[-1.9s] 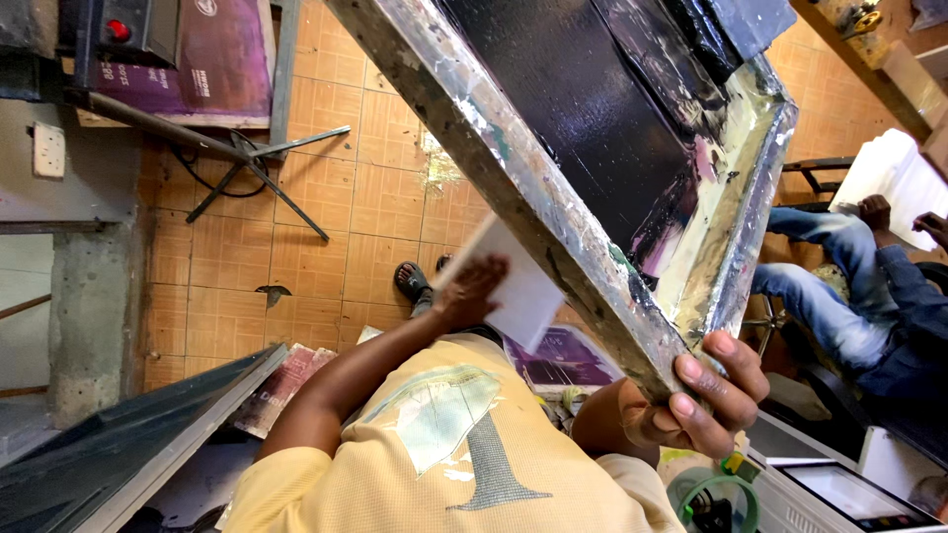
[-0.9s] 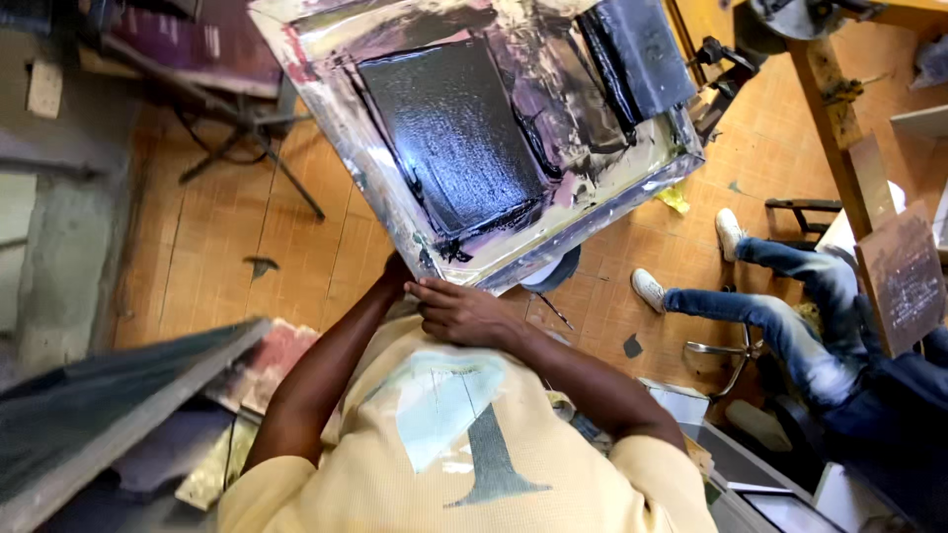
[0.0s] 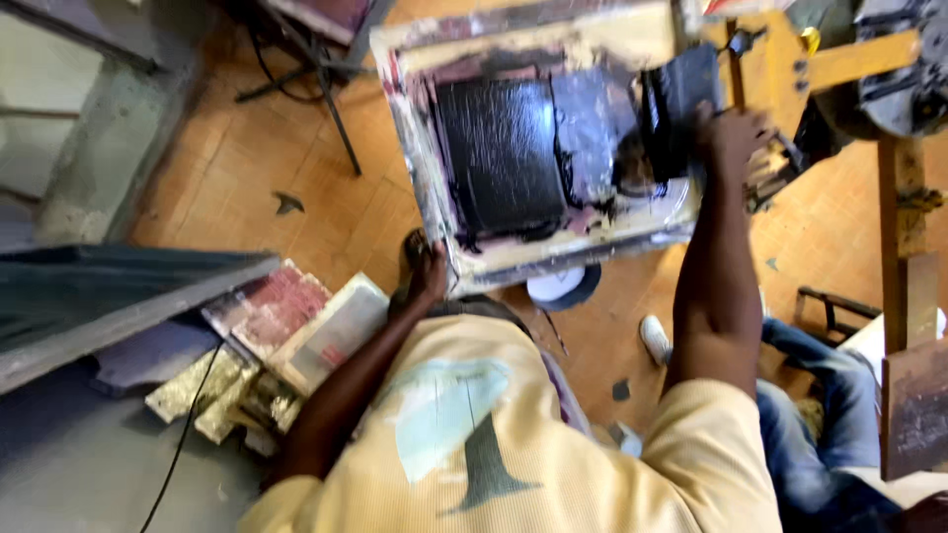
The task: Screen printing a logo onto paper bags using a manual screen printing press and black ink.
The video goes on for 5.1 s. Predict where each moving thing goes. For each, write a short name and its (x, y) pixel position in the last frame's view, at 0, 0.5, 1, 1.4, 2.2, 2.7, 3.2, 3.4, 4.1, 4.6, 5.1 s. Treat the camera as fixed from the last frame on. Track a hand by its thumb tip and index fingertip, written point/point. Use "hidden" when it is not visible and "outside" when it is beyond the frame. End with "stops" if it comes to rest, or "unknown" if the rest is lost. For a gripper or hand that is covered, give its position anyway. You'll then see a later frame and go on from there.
ink-stained printing screen frame: (545, 141) (542, 135) (552, 135) (548, 127) (545, 128) (536, 126) (546, 128) (545, 132) (547, 133) (659, 146) (661, 180)
grey squeegee: (681, 107) (542, 91) (447, 149) (461, 182) (477, 204) (482, 71) (477, 158) (510, 245) (700, 92) (693, 104) (693, 104)
white bag with cut-out handle: hidden hidden hidden hidden hidden hidden hidden hidden hidden (440, 152) (474, 147)
left hand: (438, 241)/(441, 252) (434, 239)/(443, 255) (437, 240)/(441, 257) (439, 241)/(441, 248) (438, 256)/(431, 238) (430, 242)/(440, 262) (440, 263)/(446, 282) (439, 265)/(443, 288) (445, 271)/(443, 292) (515, 289)/(515, 286) (449, 223)/(429, 181)
right hand: (706, 101)/(749, 111) (563, 117)/(563, 114) (508, 164)/(498, 154) (529, 190)/(515, 182) (508, 223)/(493, 210) (533, 77)/(515, 60) (513, 153)/(499, 139) (516, 272)/(518, 228) (666, 100)/(685, 85) (555, 423)/(565, 375) (616, 488)/(622, 450)

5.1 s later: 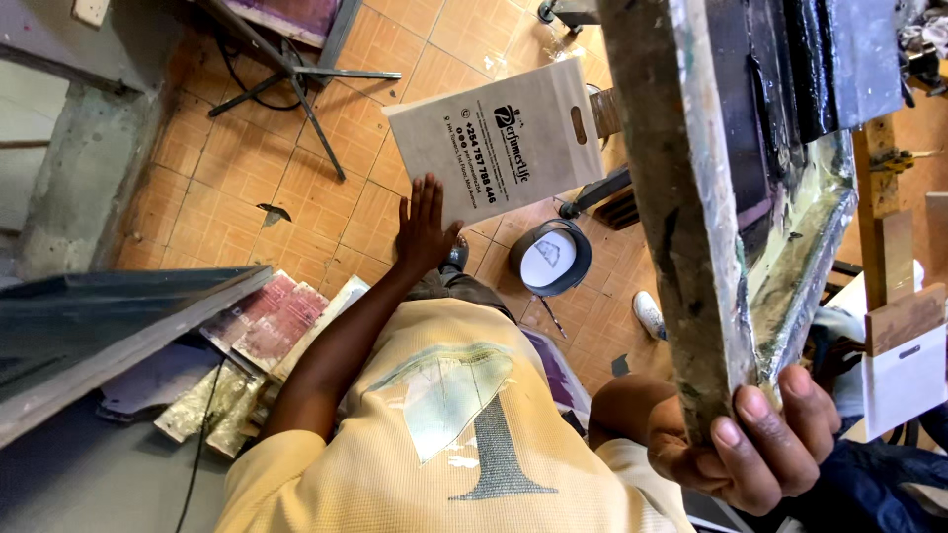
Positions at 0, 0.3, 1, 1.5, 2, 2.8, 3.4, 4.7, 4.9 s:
ink-stained printing screen frame: (733, 163) (705, 174) (698, 187) (705, 195) (725, 199) (719, 201) (710, 205) (743, 210) (746, 195)
white bag with cut-out handle: (496, 144) (490, 146) (487, 149) (491, 149) (490, 146) (492, 163) (485, 161) (491, 149) (492, 145)
left hand: (463, 222)/(439, 182) (460, 226)/(435, 185) (461, 235)/(434, 189) (462, 235)/(434, 188) (456, 224)/(432, 183) (406, 167)/(405, 185) (375, 116)/(386, 140) (465, 203)/(434, 168) (475, 229)/(442, 182)
right hand: (723, 467)/(725, 429) (695, 468)/(711, 440) (661, 448)/(691, 434) (674, 455)/(697, 447) (698, 461)/(729, 448) (694, 466)/(723, 457) (688, 481)/(722, 472) (738, 518)/(768, 500) (743, 517)/(775, 507)

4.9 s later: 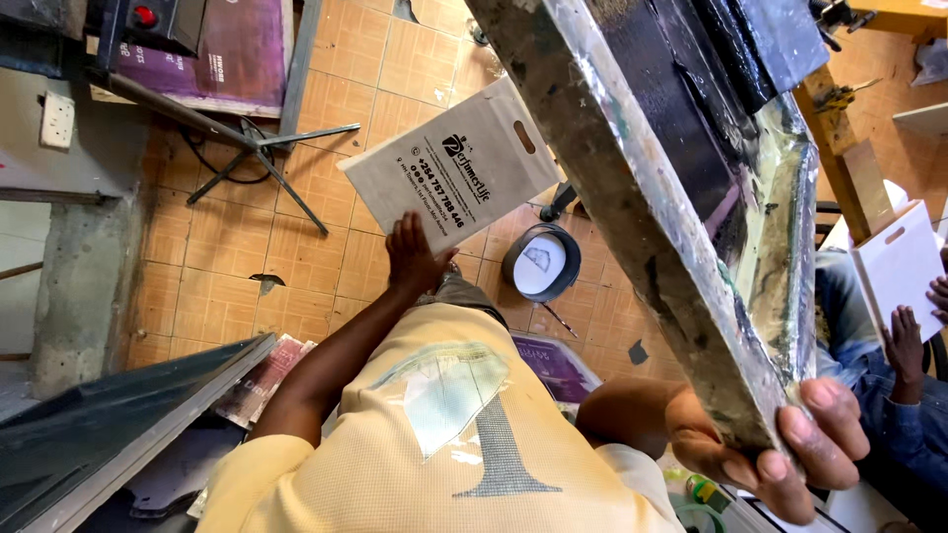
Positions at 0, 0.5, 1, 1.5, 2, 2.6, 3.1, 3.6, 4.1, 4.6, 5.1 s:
ink-stained printing screen frame: (674, 163) (685, 143) (697, 129) (679, 117) (665, 109) (646, 90) (636, 92) (551, 72) (577, 76) (574, 76) (572, 89)
white bag with cut-out handle: (449, 167) (448, 159) (441, 144) (430, 139) (432, 130) (435, 132) (431, 133) (394, 150) (411, 148) (404, 146) (371, 56)
yellow rotating press carousel: (844, 30) (844, 30) (844, 30) (844, 30) (844, 30) (844, 30) (844, 30) (844, 30) (844, 30) (844, 30) outside
left hand: (458, 250)/(416, 212) (452, 236)/(407, 197) (483, 179)/(460, 145) (482, 170)/(457, 137) (437, 200)/(394, 163) (436, 206)/(383, 168) (438, 204)/(385, 168) (437, 206)/(383, 169) (448, 208)/(405, 169) (448, 202)/(400, 162) (404, 122)/(336, 83)
right hand: (746, 475)/(773, 457) (765, 470)/(799, 456) (766, 464)/(801, 443) (745, 457)/(771, 437) (726, 446)/(751, 418) (707, 431)/(728, 403) (676, 422)/(715, 403) (531, 338)/(524, 348) (598, 375)/(598, 376) (593, 380)/(591, 387) (594, 372)/(590, 375)

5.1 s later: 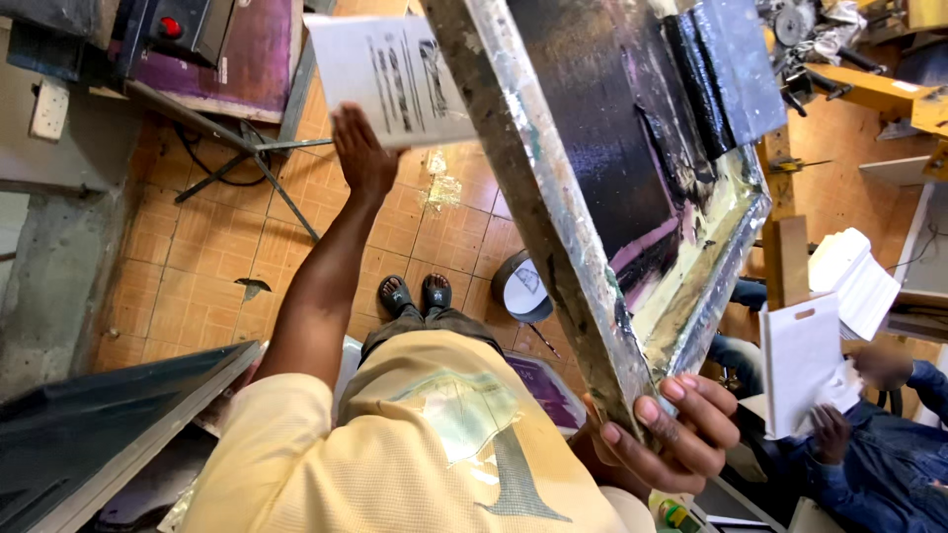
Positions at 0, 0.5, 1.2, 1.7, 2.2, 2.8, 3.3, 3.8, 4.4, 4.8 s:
ink-stained printing screen frame: (607, 163) (619, 190) (618, 198) (616, 207) (597, 174) (506, 183) (505, 173) (500, 178) (503, 165) (504, 166)
grey squeegee: (730, 74) (730, 74) (730, 74) (730, 74) (730, 74) (730, 74) (730, 74) (614, 166) (494, 221) (366, 230)
white bag with cut-out handle: (803, 363) (803, 363) (803, 363) (514, 315) (447, 258) hidden hidden hidden hidden hidden
yellow rotating press carousel: (800, 37) (791, 92) (791, 92) (812, 143) (806, 87) (815, 95) (793, 24) stops
left hand: (414, 146)/(352, 105) (439, 242)/(407, 206) (501, 302)/(498, 286) (518, 336)/(529, 293) (477, 255)/(442, 219) (439, 294)/(421, 285) (419, 303)/(426, 305) (422, 303)/(433, 313) (437, 299)/(429, 289) (429, 300)/(436, 301)
right hand: (613, 427)/(610, 430) (620, 445)/(634, 461) (596, 410)/(615, 453) (635, 460)/(629, 460) (555, 415)/(565, 434) (449, 374)/(453, 369) (435, 351)/(435, 349) (608, 120)/(650, 97) (525, 189)/(534, 178) (425, 143)/(416, 150)

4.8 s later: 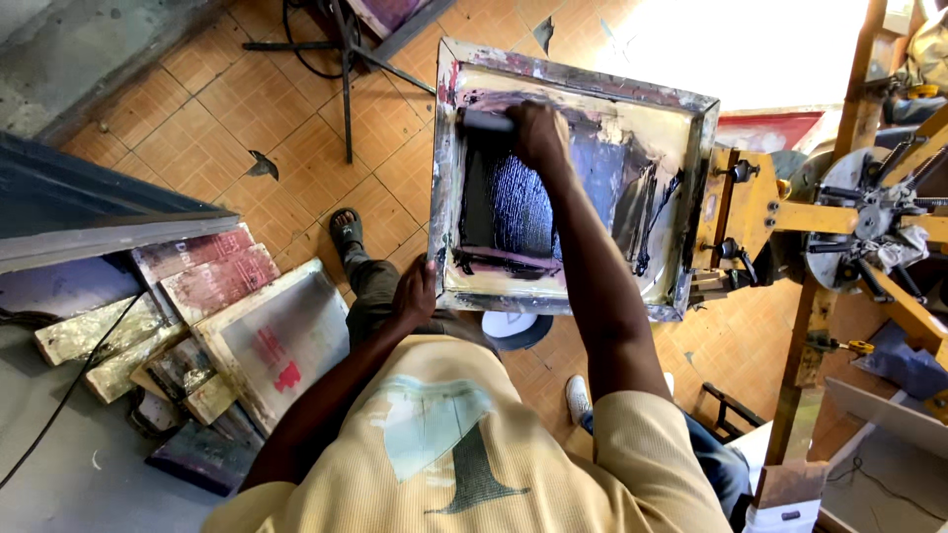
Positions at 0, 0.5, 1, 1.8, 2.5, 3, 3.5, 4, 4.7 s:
ink-stained printing screen frame: (570, 185) (567, 178) (571, 176) (568, 182) (569, 178) (587, 193) (574, 199) (584, 201) (726, 246)
grey squeegee: (501, 124) (505, 229) (523, 157) (501, 120) (545, 188) (539, 219) (673, 238) (940, 295) (940, 295)
left hand: (432, 264)/(435, 269) (431, 260)/(432, 271) (430, 256)/(429, 256) (427, 248)/(430, 265) (431, 261)/(434, 281) (446, 284)/(446, 295) (443, 282)/(441, 304) (447, 287)/(430, 315) (481, 254)/(485, 276)
right hand: (515, 123)/(504, 124) (530, 243)/(523, 239) (529, 190)/(514, 174) (525, 145)/(516, 134) (566, 188)/(546, 164) (544, 202)/(534, 179) (658, 258)/(667, 246) (615, 240)/(628, 221) (571, 443)/(584, 438)

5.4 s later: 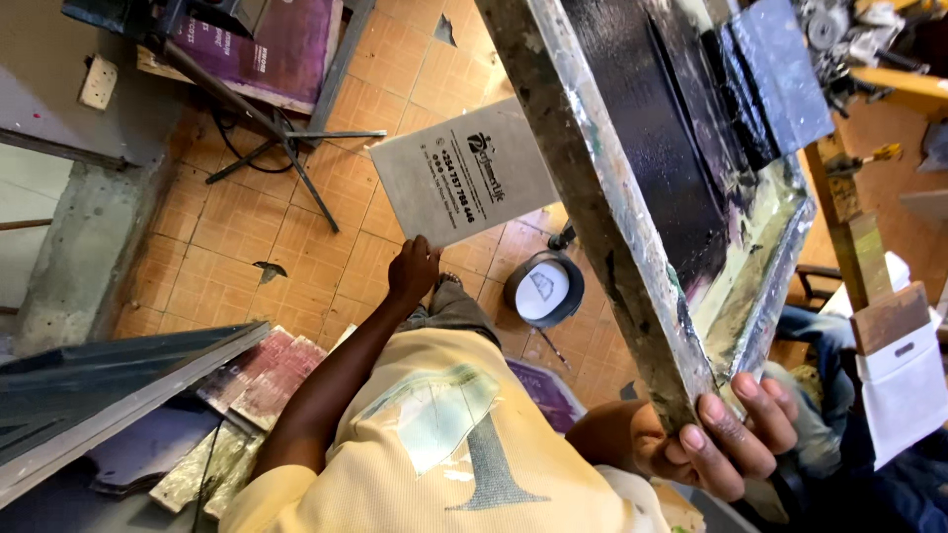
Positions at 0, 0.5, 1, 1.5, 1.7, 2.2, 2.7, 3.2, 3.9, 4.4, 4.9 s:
ink-stained printing screen frame: (659, 170) (661, 160) (657, 156) (645, 149) (642, 151) (635, 157) (629, 154) (624, 159) stops
right hand: (684, 456)/(689, 436) (680, 445)/(687, 435) (673, 432)/(677, 425) (652, 418)/(656, 411) (638, 415)/(648, 407) (640, 416)/(644, 409) (634, 412)/(638, 403) (627, 413)/(629, 402) stops

